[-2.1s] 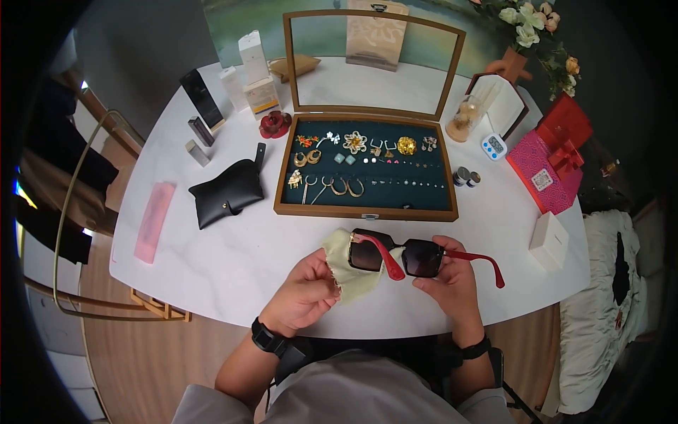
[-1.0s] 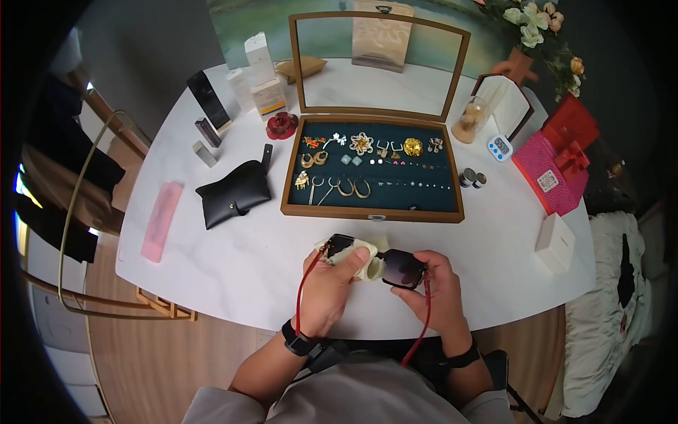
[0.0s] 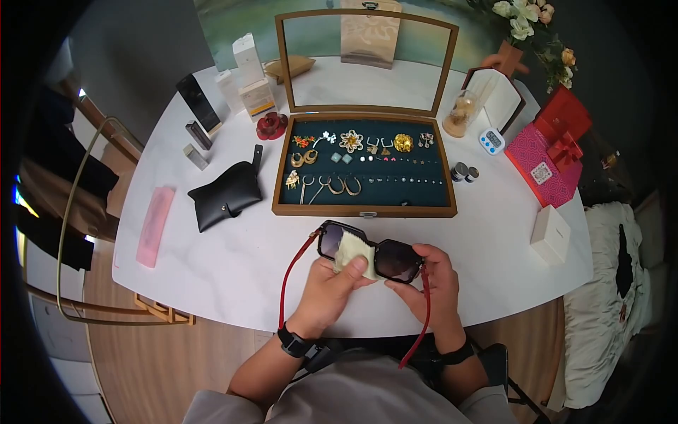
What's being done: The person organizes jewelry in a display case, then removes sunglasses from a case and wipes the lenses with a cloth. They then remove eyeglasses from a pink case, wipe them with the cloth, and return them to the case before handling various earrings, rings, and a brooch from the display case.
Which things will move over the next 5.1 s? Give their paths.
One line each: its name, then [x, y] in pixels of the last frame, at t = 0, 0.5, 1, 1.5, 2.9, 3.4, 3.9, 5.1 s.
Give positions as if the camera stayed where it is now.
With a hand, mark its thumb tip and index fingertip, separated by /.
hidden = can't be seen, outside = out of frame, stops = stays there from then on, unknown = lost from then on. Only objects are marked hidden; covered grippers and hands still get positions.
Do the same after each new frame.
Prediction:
black sunglasses with red arms: [372, 248] [381, 243] [392, 238] [385, 242] [356, 249] [349, 246] [348, 248] [340, 249]
pale yellow cleaning cloth: [355, 255] [368, 270] [378, 268] [380, 279] [364, 280] [361, 274] [357, 278] [355, 277]
left hand: [359, 257]/[367, 249] [378, 284]/[384, 268] [368, 283]/[383, 268] [361, 274]/[377, 267] [362, 270]/[375, 258] [372, 265]/[374, 259] [357, 257]/[365, 266] [362, 278]/[368, 266]
right hand: [387, 284]/[413, 246] [398, 277]/[425, 242] [411, 273]/[442, 239] [405, 278]/[434, 244] [391, 278]/[396, 274] [385, 283]/[386, 279] [379, 284]/[383, 278] [379, 290]/[376, 283]

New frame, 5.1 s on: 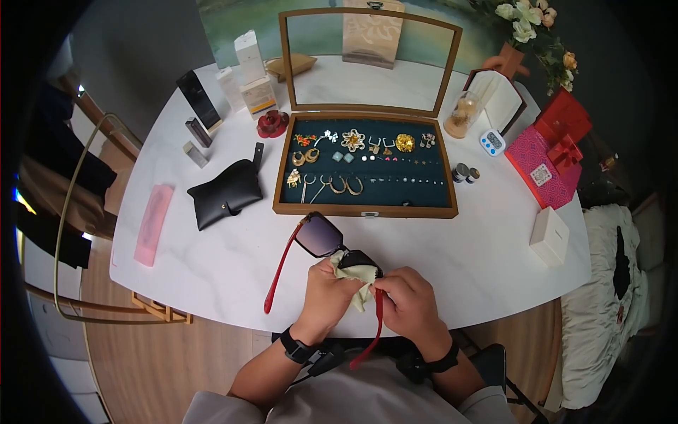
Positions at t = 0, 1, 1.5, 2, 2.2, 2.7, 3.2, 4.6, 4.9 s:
black sunglasses with red arms: [342, 249] [349, 242] [354, 237] [347, 245] [344, 246] [342, 253] stops
left hand: [363, 278]/[370, 266] [362, 254]/[367, 261] [371, 266]/[376, 265] [366, 267]/[367, 257] [369, 273]/[371, 260] [369, 275]/[371, 265] [360, 268]/[370, 270] [353, 257]/[365, 267] [357, 266]/[369, 263]
right hand: [381, 290]/[378, 283] [377, 291]/[374, 284] [386, 285]/[383, 274] [386, 284]/[385, 276] [384, 285]/[384, 276] [382, 286]/[382, 279] [386, 282]/[387, 273] [383, 286]/[383, 277] [388, 283]/[389, 275]

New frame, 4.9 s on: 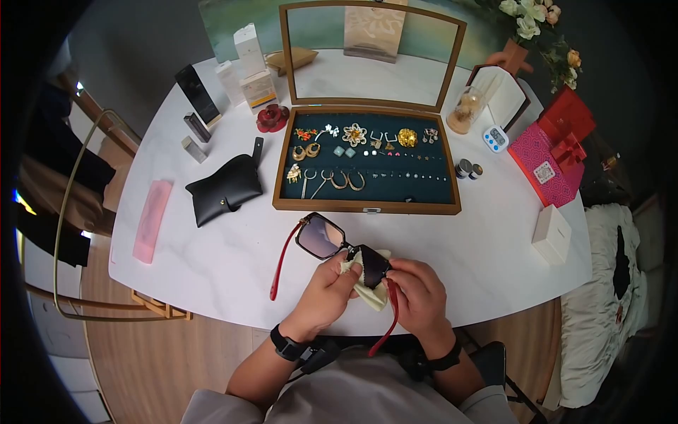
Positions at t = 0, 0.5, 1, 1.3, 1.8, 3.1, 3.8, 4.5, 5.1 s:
black sunglasses with red arms: [347, 249] [344, 249] [343, 250] [342, 249] [343, 244] [364, 241] [363, 233] [355, 237] [344, 245]
pale yellow cleaning cloth: [367, 284] [365, 276] [363, 272] [361, 274] [358, 270] [357, 290] [357, 275] stops
left hand: [358, 264]/[371, 261] [372, 275]/[380, 259] [374, 264]/[377, 262] [356, 254]/[368, 263] [362, 257]/[366, 260] [362, 280]/[372, 281] [350, 269]/[365, 263] [349, 271]/[363, 267] [360, 268]/[365, 260]
right hand: [390, 281]/[392, 273] [390, 281]/[390, 273] [386, 284]/[386, 276] [382, 287]/[384, 278] [379, 288]/[379, 281] [412, 265]/[417, 260] [413, 263]/[416, 257] [404, 263]/[408, 257] [391, 274]/[393, 266]

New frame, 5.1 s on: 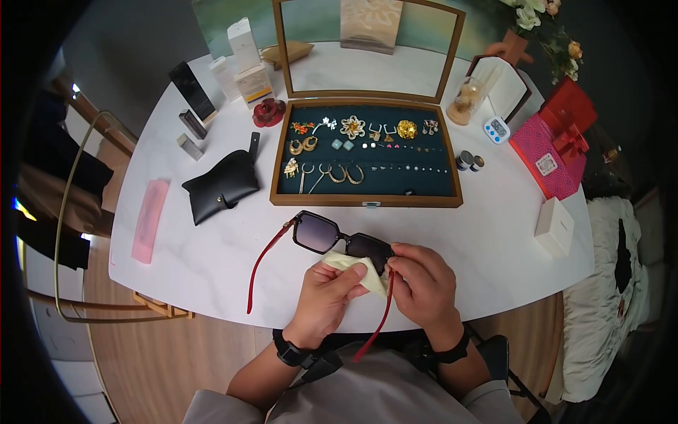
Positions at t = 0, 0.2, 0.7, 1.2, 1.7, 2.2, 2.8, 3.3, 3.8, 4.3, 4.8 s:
left hand: [360, 264]/[366, 255] [359, 258]/[364, 251] [356, 255]/[366, 256] [363, 257]/[370, 257] [364, 260]/[372, 255] [352, 251]/[366, 252] [364, 255]/[366, 251] [371, 264]/[371, 252] [373, 276]/[377, 259] [362, 261]/[375, 257] [364, 261]/[374, 256]
right hand: [392, 269]/[394, 261] [388, 273]/[388, 265] [387, 274]/[390, 270] [387, 275]/[387, 270] [387, 275]/[388, 267] [386, 275]/[387, 269] [382, 279]/[385, 270] [383, 280]/[384, 271] [394, 272]/[396, 268] stops

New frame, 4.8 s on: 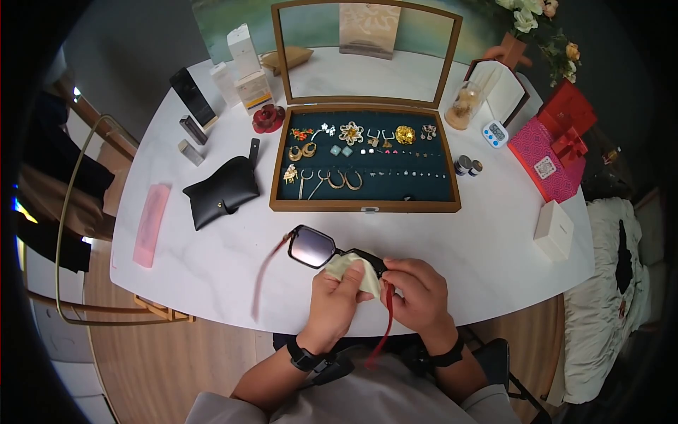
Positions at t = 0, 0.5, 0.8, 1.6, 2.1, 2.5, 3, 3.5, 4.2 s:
black sunglasses with red arms: [338, 253] [335, 251] [336, 253] [360, 260] [355, 266] [353, 265] [366, 260] [362, 265] [375, 272]
pale yellow cleaning cloth: [357, 272] [347, 268] [356, 269] [334, 266] [328, 264] [328, 261] [338, 266] [339, 265] [351, 284]
left hand: [362, 266]/[371, 261] [345, 256]/[359, 261] [363, 268]/[370, 263] [322, 258]/[336, 247] [324, 249]/[331, 242] [337, 252]/[337, 242] [342, 260]/[347, 255] [349, 259]/[347, 252] [356, 283]/[360, 271]
right hand: [387, 279]/[390, 275] [382, 284]/[383, 280] [386, 279]/[387, 275] [410, 278]/[410, 274] [404, 287]/[406, 284] [398, 291]/[399, 287] [411, 285]/[413, 281] [408, 289]/[410, 286] [427, 279]/[428, 276]

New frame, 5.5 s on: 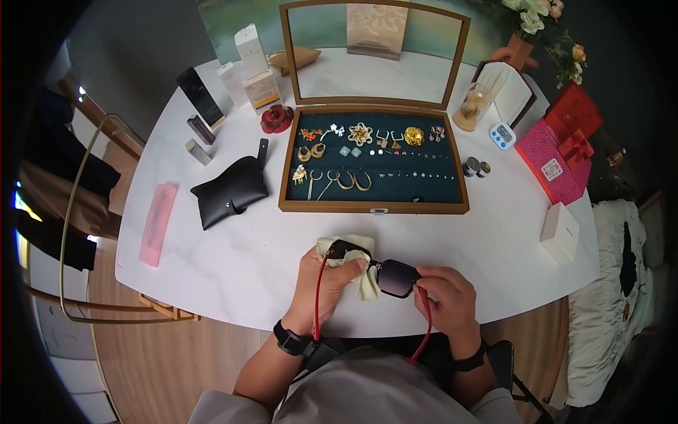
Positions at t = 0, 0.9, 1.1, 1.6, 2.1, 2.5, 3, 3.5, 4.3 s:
black sunglasses with red arms: [375, 266] [373, 262] [370, 257] [385, 243] [361, 247] [362, 249] [359, 247] [350, 198] [338, 176]
pale yellow cleaning cloth: [353, 263] [345, 259] [346, 259] [360, 271] [368, 268] [372, 266] [373, 268] [369, 216] [355, 195]
left hand: [361, 260]/[359, 244] [334, 244]/[347, 242] [349, 255]/[358, 248] [365, 274]/[372, 259] [374, 254]/[379, 252] [383, 258]/[386, 254] [372, 255]/[382, 254] [371, 199]/[379, 204] [353, 179]/[363, 186]
right hand: [421, 285]/[422, 282] [417, 281]/[419, 277] [418, 278]/[420, 273] [428, 269]/[434, 266] [402, 286]/[406, 280] [404, 285]/[408, 281] [401, 283]/[405, 278] [400, 226]/[403, 219] [383, 194]/[387, 187]

